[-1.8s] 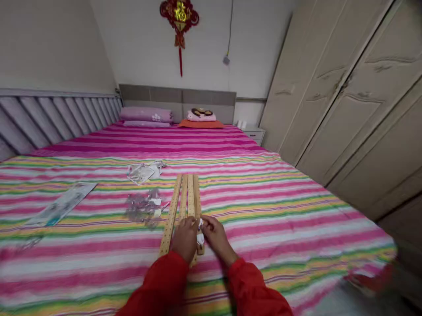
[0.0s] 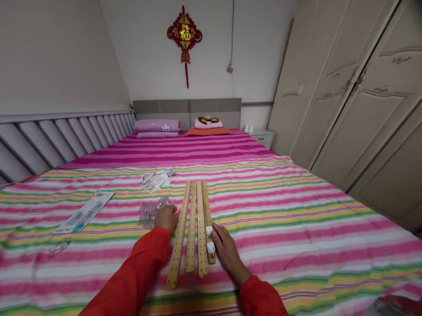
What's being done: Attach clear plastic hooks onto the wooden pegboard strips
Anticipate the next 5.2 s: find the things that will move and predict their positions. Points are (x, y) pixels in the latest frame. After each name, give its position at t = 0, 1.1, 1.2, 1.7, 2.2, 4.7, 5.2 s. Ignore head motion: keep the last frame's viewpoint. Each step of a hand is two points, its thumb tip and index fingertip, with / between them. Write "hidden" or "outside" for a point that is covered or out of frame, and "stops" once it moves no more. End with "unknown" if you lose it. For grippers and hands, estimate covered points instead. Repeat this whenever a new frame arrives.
wooden pegboard strip: (208, 222) (208, 223) (208, 223) (208, 223) (208, 223) (215, 243) (217, 244)
white plastic hook: (176, 211) (206, 215) (207, 215) (208, 215) (208, 215) (216, 236) (216, 236)
left hand: (177, 212)/(176, 213) (209, 211)/(205, 210) (210, 212)/(207, 210) (207, 215)/(209, 211) (205, 216)/(208, 211) (199, 224)/(209, 215) (191, 218)/(196, 212)
right hand: (214, 232)/(209, 223) (209, 212)/(209, 211) (208, 213)/(209, 211) (209, 216)/(209, 213) (210, 216)/(209, 214) (218, 241)/(215, 241) (222, 237)/(221, 242)

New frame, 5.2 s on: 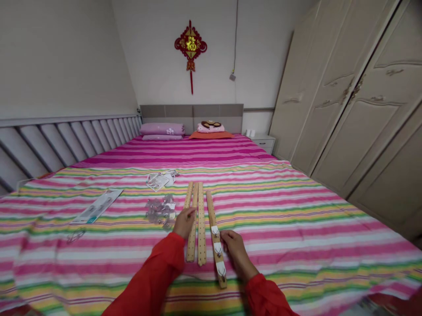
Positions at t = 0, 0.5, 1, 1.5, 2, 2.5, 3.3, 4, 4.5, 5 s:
white plastic hook: hidden (172, 207) (170, 206) (191, 209) (214, 230) (215, 222) (213, 216) stops
left hand: (193, 214)/(197, 209) (176, 213)/(170, 217) (174, 208)/(169, 206) (190, 209)/(191, 208) (214, 223)/(215, 230) (216, 218)/(214, 221) (211, 219)/(212, 215) (212, 221)/(214, 215) (214, 221)/(216, 217) (215, 219)/(216, 217)
right hand: (221, 232)/(220, 236) (222, 231)/(222, 235) (222, 231)/(221, 234) (224, 228)/(223, 229) (217, 225)/(213, 219) (217, 218)/(217, 219) (213, 212)/(215, 213) stops

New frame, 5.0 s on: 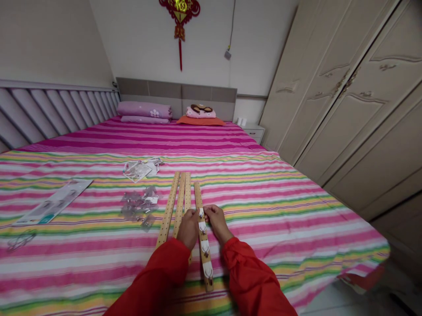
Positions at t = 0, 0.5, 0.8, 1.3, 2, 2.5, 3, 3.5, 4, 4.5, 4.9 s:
wooden pegboard strip: (204, 236) (204, 236) (204, 236) (204, 247) stops
white plastic hook: (201, 212) (201, 214) (201, 215) (201, 223) stops
white plastic hook: hidden hidden (154, 201) (154, 201) (155, 200) (152, 196) (174, 202) (200, 207) stops
left hand: (202, 214)/(204, 212) (198, 217)/(202, 214) (197, 219)/(202, 213) (197, 227)/(204, 222) (152, 203)/(155, 200) (154, 198)/(153, 198) (173, 203)/(171, 202) (200, 206)/(198, 207) (195, 208)/(198, 203) (191, 211)/(198, 204) (192, 216)/(200, 207)
right hand: (204, 207)/(204, 209) (201, 209)/(204, 210) (201, 209)/(203, 212) (202, 216)/(204, 222) (205, 210)/(207, 222) (205, 210)/(207, 222) (207, 213)/(208, 220) (205, 206)/(204, 207) (201, 206)/(202, 203) stops

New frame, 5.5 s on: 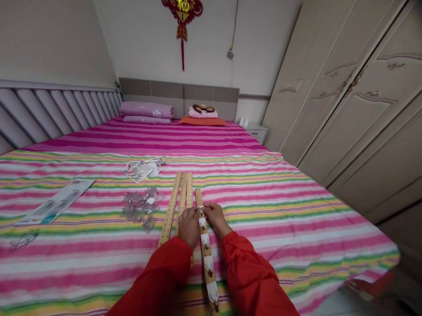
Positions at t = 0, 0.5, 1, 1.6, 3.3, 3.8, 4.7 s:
white plastic hook: hidden hidden hidden hidden (173, 202) (197, 212) (201, 201)
right hand: (200, 207)/(204, 207) (202, 207)/(203, 210) (205, 210)/(205, 220) (207, 209)/(207, 219) (208, 209)/(207, 216) (210, 211)/(208, 214) (204, 201)/(204, 199)

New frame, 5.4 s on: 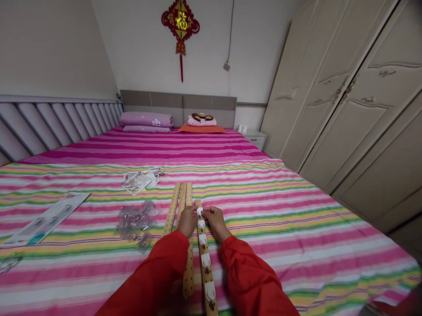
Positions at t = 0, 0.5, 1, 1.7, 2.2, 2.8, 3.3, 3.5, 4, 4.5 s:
wooden pegboard strip: (206, 261) (206, 261) (206, 261) (206, 261) (206, 264) (209, 270) (208, 271) (205, 258) stops
clear plastic hook: hidden hidden hidden (144, 243) (144, 243) (140, 244) (141, 248) (141, 245) (167, 246) (181, 253)
right hand: (201, 211)/(203, 211) (201, 211)/(202, 211) (202, 211)/(202, 210) (201, 211)/(198, 210) (205, 219)/(203, 214) (206, 226)/(206, 224) (209, 235)/(210, 235) (196, 240)/(198, 240) (174, 244)/(172, 251) (188, 242)/(187, 244)

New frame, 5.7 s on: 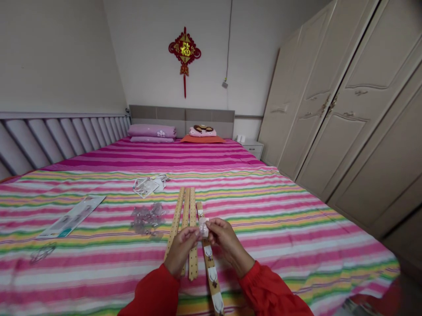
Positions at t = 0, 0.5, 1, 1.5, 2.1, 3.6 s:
clear plastic hook: (203, 228) (204, 225) (202, 209) (200, 204) stops
left hand: (201, 230)/(200, 230) (204, 227)/(206, 227) (201, 207)/(198, 210) (199, 205)/(198, 202) stops
right hand: (206, 220)/(207, 227) (205, 218)/(203, 220) (204, 204)/(205, 207) (202, 200)/(203, 201) (202, 202)/(203, 203) (202, 207)/(202, 204)

